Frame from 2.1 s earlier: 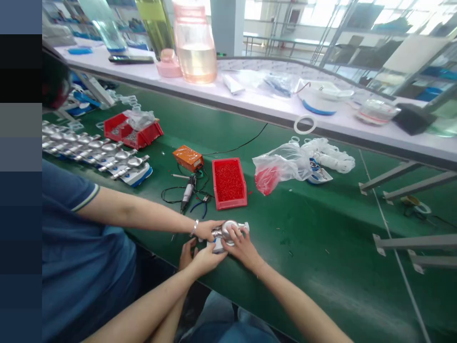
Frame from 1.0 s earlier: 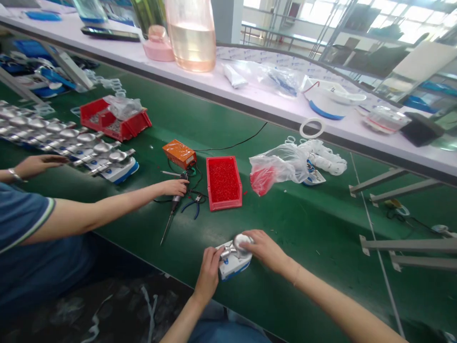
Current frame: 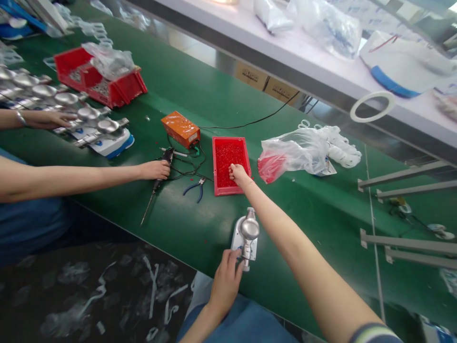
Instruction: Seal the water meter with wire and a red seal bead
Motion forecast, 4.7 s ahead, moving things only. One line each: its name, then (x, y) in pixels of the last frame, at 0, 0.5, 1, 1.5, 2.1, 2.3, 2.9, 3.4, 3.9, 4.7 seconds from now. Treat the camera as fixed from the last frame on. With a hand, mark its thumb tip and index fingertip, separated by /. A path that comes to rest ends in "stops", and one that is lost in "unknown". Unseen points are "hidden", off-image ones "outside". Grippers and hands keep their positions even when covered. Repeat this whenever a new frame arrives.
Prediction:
blue and white water meter with metal pipe body: (246, 237) (248, 242) (248, 242) (254, 239) (249, 238) (250, 238) (250, 239) (258, 244) stops
handful of small red seal beads: (231, 171) (234, 179) (258, 234) (257, 259) hidden hidden hidden (267, 280) (268, 282) (270, 284)
left hand: (241, 263)/(242, 250) (221, 239)/(225, 235) (251, 232)/(254, 224) (244, 246)/(245, 244) (241, 240)/(239, 241) (241, 241)/(239, 243) (241, 242)/(239, 241) (259, 273)/(261, 268) (239, 262)/(238, 264) (270, 283)/(271, 278)
right hand: (231, 164)/(230, 167) (234, 172)/(233, 171) (261, 232)/(256, 229) (261, 255)/(253, 253) (266, 265)/(260, 261) (268, 266)/(262, 261) (269, 271)/(262, 264) (272, 274)/(266, 275) (267, 278)/(257, 275) (274, 280)/(268, 275)

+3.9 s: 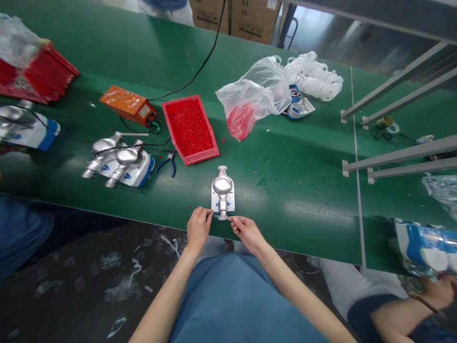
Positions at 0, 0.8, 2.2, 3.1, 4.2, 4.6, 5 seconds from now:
blue-handled cutting pliers: (169, 162) (169, 162) (169, 162) (169, 162) (169, 162) (166, 156) (182, 188)
handful of small red seal beads: (235, 220) (239, 221) (252, 221) (255, 224) (247, 191) hidden hidden
left hand: (212, 213)/(212, 214) (234, 219)/(237, 216) (234, 218)/(238, 210) (254, 222)/(254, 222) (210, 198)/(214, 187) (165, 157)/(162, 155) (170, 183)/(174, 184)
right hand: (234, 217)/(229, 218) (241, 217)/(238, 215) (254, 218)/(250, 215) (257, 219)/(255, 223) (243, 183)/(242, 182) (185, 122)/(187, 118) (206, 172)/(203, 168)

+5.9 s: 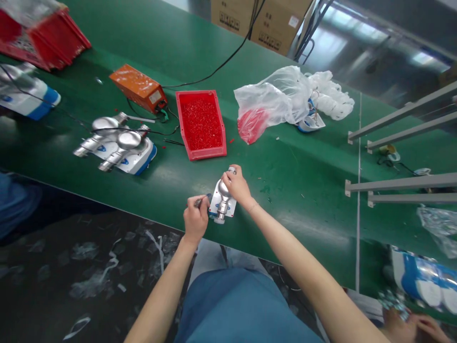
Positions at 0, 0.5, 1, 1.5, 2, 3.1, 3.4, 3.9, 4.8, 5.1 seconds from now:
blue and white water meter with metal pipe body: (223, 198) (224, 199) (230, 201) (230, 198) (233, 200) (235, 197) (231, 196) (214, 188) (214, 188) (221, 191)
blue-handled cutting pliers: (202, 201) (198, 213) (223, 217) (222, 214) (210, 220) (192, 186) stops
thin sealing wire with pale blue tag: (278, 138) (278, 138) (278, 138) (278, 138) (278, 138) (278, 138) (278, 138) (274, 147) (263, 175) (234, 226)
left hand: (208, 203)/(206, 201) (203, 211)/(200, 211) (234, 218)/(231, 216) (232, 217)/(227, 215) (217, 219)/(213, 218) (196, 193)/(190, 184) (225, 209)/(212, 181) (227, 191)/(201, 176) (236, 175)/(222, 168) (229, 198)/(218, 181)
right hand: (226, 176)/(224, 179) (229, 175)/(227, 179) (244, 192)/(247, 186) (245, 192)/(246, 186) (246, 192)/(247, 187) (234, 199)/(232, 194) (239, 193)/(239, 188) (271, 157)/(269, 156) (279, 176)/(274, 181) (253, 228)/(249, 236)

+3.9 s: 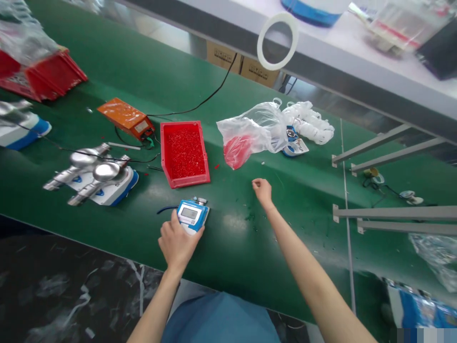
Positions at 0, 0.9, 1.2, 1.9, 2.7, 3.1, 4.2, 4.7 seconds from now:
blue and white water meter with metal pipe body: (191, 218) (193, 219) (198, 225) (191, 228) stops
thin sealing wire with pale blue tag: (260, 170) (249, 200) (211, 265) (193, 273) (176, 252) (174, 252) (187, 257) (182, 273)
left hand: (202, 224)/(175, 209) (213, 206)/(199, 199) (201, 236)/(190, 217) (182, 280)/(183, 280) (161, 270)/(162, 264) (160, 272)/(160, 264) (180, 264)/(180, 264) (177, 280)/(176, 280)
right hand: (253, 183)/(251, 182) (259, 206)/(254, 210) (225, 272)/(220, 281) (206, 274)/(201, 281) (216, 253)/(212, 258) (212, 255)/(208, 260) (206, 255)/(207, 256) (190, 277)/(191, 274)

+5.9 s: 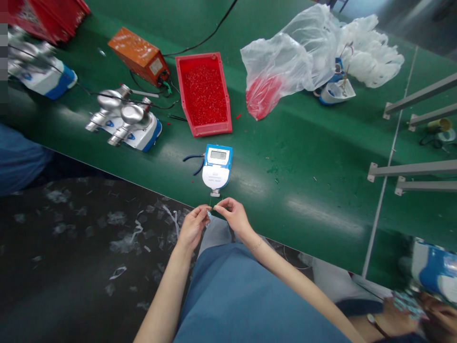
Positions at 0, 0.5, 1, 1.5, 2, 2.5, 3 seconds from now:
thin sealing wire with pale blue tag: (211, 212) (211, 210) (215, 209) (216, 207) (214, 198) (216, 198) (217, 195)
left hand: (207, 209)/(209, 208) (210, 208)/(212, 210) (217, 211)/(216, 209) (216, 209)/(215, 213) (214, 200)/(211, 207) (218, 199)/(214, 204) (219, 198)/(215, 201)
right hand: (216, 206)/(218, 207) (215, 205)/(217, 206) (219, 204)/(218, 207) (219, 210)/(220, 212) (215, 204)/(215, 207) (218, 202)/(219, 210) (222, 196)/(218, 208)

